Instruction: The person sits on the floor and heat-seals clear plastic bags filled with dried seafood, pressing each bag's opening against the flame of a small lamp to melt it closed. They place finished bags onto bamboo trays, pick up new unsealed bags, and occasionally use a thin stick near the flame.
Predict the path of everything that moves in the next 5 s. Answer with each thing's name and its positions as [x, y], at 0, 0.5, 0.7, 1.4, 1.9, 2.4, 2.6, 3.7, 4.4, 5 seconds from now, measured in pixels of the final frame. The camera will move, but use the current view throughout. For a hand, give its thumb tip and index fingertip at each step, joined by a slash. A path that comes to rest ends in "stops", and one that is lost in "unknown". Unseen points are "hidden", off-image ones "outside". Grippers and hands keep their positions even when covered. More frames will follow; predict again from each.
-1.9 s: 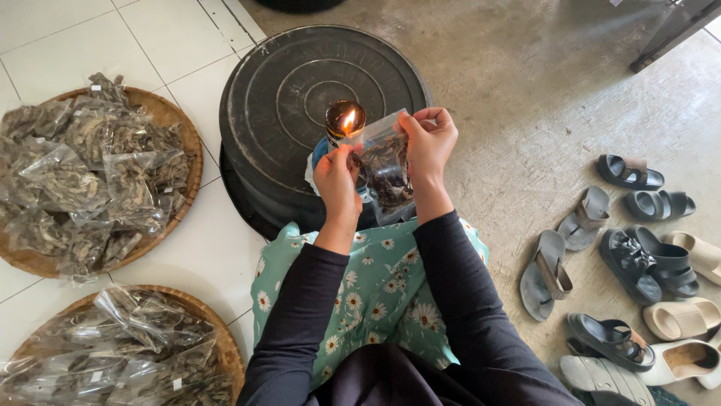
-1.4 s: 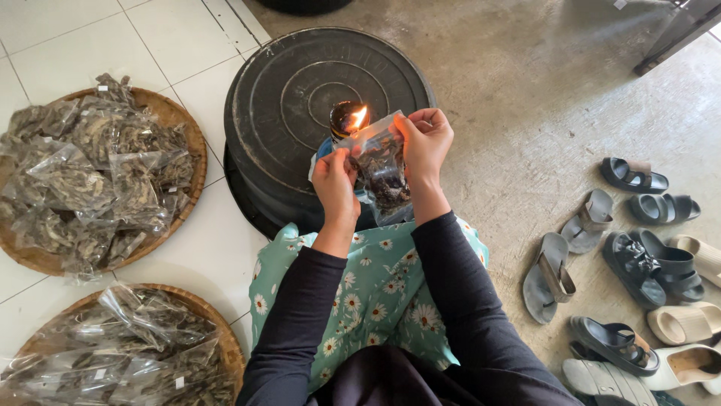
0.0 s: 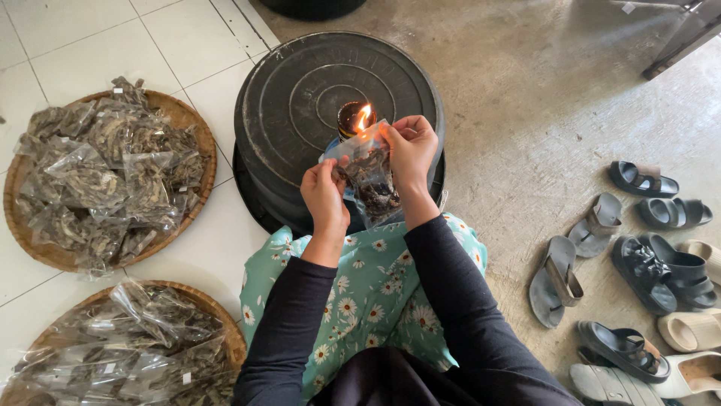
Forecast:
small clear plastic bag of dried seafood: [370, 174] [377, 172] [384, 169] [404, 165] [390, 165] [371, 172] [359, 178] [383, 199] [386, 203] [379, 223]
left hand: [328, 161]/[331, 165] [338, 154]/[343, 158] [345, 150]/[350, 155] [366, 143]/[370, 148] [352, 147]/[357, 151] [330, 155]/[334, 159] [317, 162]/[319, 162] [366, 190]/[363, 186] [331, 176]/[329, 172] [318, 259]/[319, 189]
right hand: [385, 122]/[396, 127] [395, 118]/[407, 123] [403, 115]/[415, 121] [427, 110]/[439, 115] [412, 111]/[423, 118] [389, 118]/[399, 125] [389, 142]/[400, 141] [376, 197]/[385, 179] [444, 176]/[455, 165] [407, 172]/[413, 169]

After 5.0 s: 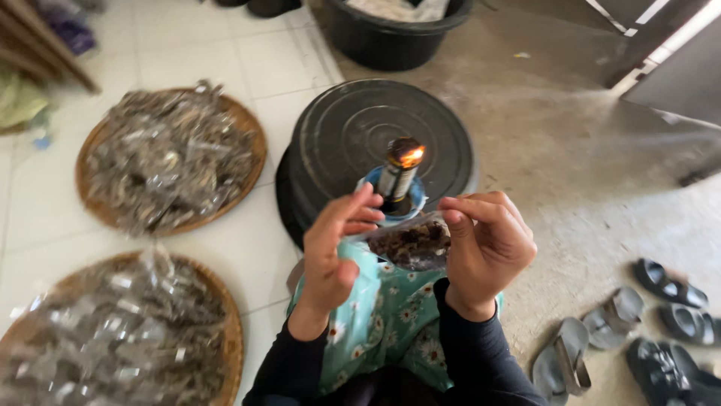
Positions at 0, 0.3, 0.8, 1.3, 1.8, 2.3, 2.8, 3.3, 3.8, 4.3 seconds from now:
small clear plastic bag of dried seafood: [410, 241] [325, 248] [290, 265] [293, 256] [301, 247] [297, 234] [233, 190] [284, 179] [383, 241] [396, 235]
left hand: [352, 256]/[364, 200] [279, 249]/[301, 219] [289, 268]/[272, 262] [285, 256]/[274, 249] [295, 242]/[285, 233] [282, 231]/[282, 227] [226, 183]/[226, 188] [261, 164]/[253, 133] [382, 208]/[383, 195] [390, 194]/[388, 198]
right hand: [445, 202]/[451, 200] [349, 202]/[350, 202] [284, 243]/[281, 238] [298, 243]/[297, 235] [306, 228]/[312, 214] [310, 225]/[307, 217] [312, 243]/[311, 226] [320, 209]/[339, 158] [411, 194]/[406, 195] [424, 196]/[419, 198]

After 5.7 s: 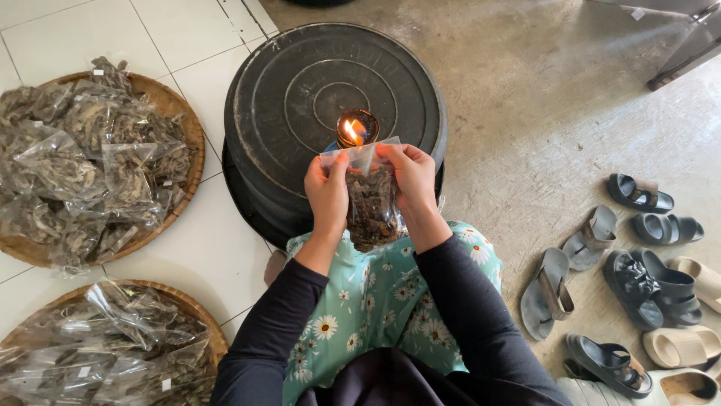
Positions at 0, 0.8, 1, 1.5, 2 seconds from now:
small clear plastic bag of dried seafood: [370, 196] [371, 194] [376, 195] [383, 245] [360, 243]
left hand: [342, 155]/[344, 159] [344, 153]/[346, 157] [353, 160]/[353, 164] [390, 266]/[345, 195] [360, 244]/[341, 218]
right hand: [385, 146]/[385, 151] [388, 143]/[387, 148] [400, 151]/[398, 156] [415, 228]/[421, 229] [385, 227]/[392, 228]

